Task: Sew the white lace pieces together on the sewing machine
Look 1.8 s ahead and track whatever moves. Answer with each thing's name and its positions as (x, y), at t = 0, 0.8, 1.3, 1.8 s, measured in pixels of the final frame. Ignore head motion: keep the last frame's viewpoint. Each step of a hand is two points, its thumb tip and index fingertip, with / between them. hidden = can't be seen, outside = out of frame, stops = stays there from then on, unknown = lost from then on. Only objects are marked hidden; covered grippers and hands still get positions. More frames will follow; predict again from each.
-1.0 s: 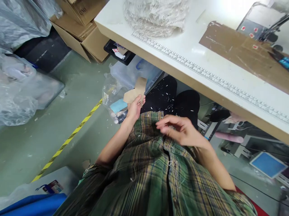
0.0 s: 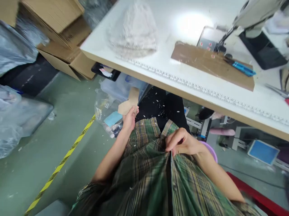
beige fabric piece: (130, 103) (131, 113) (113, 12) (122, 33)
left hand: (135, 106)/(134, 105) (133, 128)/(131, 123) (101, 41)/(99, 44) (120, 43)/(90, 28)
right hand: (170, 153)/(164, 150) (139, 81)/(133, 79) outside (133, 18)/(129, 17)

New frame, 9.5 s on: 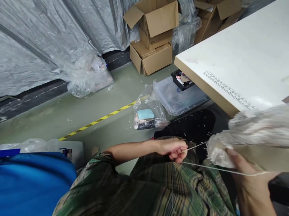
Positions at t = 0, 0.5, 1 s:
beige fabric piece: (255, 155) (195, 126) (185, 118)
stack of white lace pieces: (253, 137) (193, 130) (185, 121)
white string: (212, 167) (193, 134) (185, 123)
left hand: (189, 147)/(181, 154) (202, 146)/(203, 137) unknown
right hand: (220, 153)/(221, 141) (196, 131)/(193, 128) (184, 141)/(184, 132)

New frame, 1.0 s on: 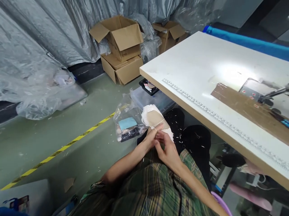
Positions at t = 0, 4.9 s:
beige fabric piece: (156, 120) (115, 121)
stack of white lace pieces: (156, 122) (118, 127)
clear plastic bag with fabric pieces: (128, 121) (114, 124)
white string: (157, 125) (116, 122)
right hand: (158, 141)/(158, 133) (121, 125)/(123, 120)

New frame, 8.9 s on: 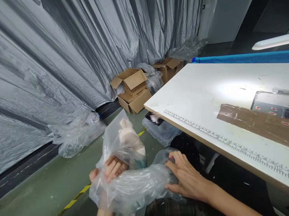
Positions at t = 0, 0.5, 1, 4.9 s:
stack of white lace pieces: (128, 135) (122, 126) hidden hidden
clear plastic bag with fabric pieces: (126, 165) (110, 160) (129, 179) (150, 182)
left hand: (94, 169)/(104, 166) (109, 162)/(106, 163) (117, 175)/(118, 173) (118, 134)/(112, 143)
right hand: (171, 185)/(166, 165) (146, 194)/(141, 176) (160, 170)/(162, 169) unknown

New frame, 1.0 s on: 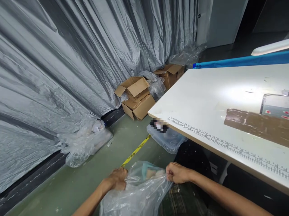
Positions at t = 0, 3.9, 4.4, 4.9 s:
clear plastic bag with fabric pieces: (135, 191) (157, 194) (167, 184) (144, 186)
left hand: (123, 187)/(124, 184) (123, 142)/(118, 152) (101, 160)/(99, 160) (89, 156)/(86, 141)

